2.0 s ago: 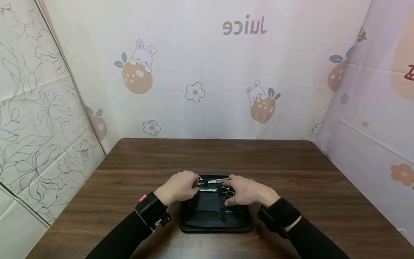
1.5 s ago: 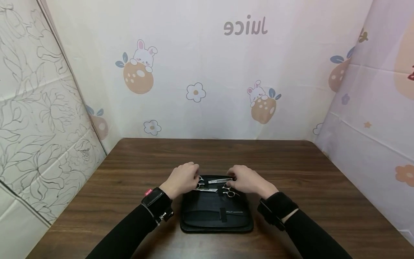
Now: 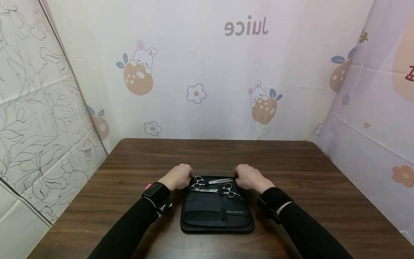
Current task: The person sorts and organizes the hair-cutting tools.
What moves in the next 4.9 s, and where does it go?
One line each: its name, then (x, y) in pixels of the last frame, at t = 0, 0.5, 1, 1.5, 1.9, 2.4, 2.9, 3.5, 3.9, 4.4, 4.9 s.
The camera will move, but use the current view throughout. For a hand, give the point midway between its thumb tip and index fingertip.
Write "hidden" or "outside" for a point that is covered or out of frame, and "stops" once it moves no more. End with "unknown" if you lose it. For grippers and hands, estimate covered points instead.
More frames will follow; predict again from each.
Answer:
black zippered scissor case: (217, 204) (218, 205) (218, 205) (217, 203) (217, 203) (218, 200) (218, 195) (218, 191) (218, 188) (218, 186) (218, 183)
left hand: (197, 180) (198, 182) (198, 181) (200, 179) (200, 180) (201, 175) (201, 171) (201, 167) (201, 165) stops
right hand: (242, 180) (244, 180) (243, 180) (241, 179) (242, 179) (243, 176) (244, 172) (244, 168) (244, 166) stops

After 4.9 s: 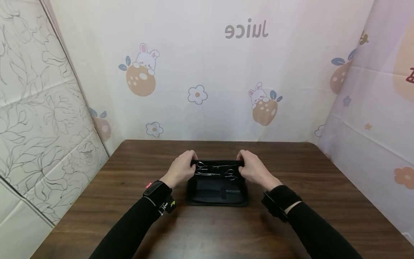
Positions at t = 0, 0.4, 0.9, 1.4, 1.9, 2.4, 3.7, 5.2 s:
left hand: (202, 163) (203, 165) (204, 169) (205, 171) (209, 173) (212, 177) (215, 186) (218, 189)
right hand: (246, 165) (248, 166) (245, 169) (241, 173) (239, 174) (238, 178) (236, 186) (235, 190)

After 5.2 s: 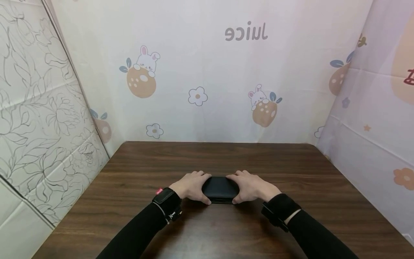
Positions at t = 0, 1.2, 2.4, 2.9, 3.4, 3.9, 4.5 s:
left hand: (218, 189) (227, 191) stops
right hand: (235, 191) (236, 191) (256, 183) stops

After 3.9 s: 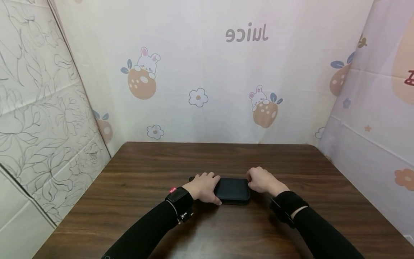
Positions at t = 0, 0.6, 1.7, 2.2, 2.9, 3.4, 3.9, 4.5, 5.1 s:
right hand: (256, 184) (257, 186) (259, 191) (258, 188) (259, 188) (260, 189) stops

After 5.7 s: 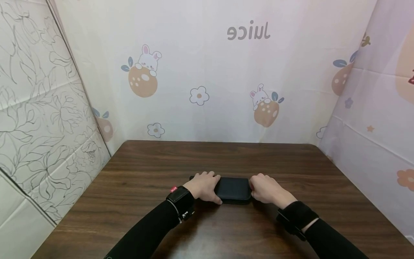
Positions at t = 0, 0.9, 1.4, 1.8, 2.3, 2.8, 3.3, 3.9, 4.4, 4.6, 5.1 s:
right hand: (261, 193) (262, 196) (263, 198) (263, 199) (262, 201) (261, 202) stops

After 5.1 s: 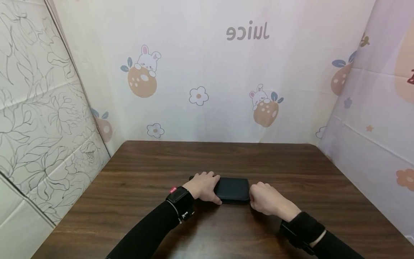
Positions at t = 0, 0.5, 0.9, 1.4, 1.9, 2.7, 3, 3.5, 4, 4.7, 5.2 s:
right hand: (260, 205) (261, 207) (260, 206) (261, 206) (261, 205) (261, 204) (259, 207) (256, 209) (252, 209) stops

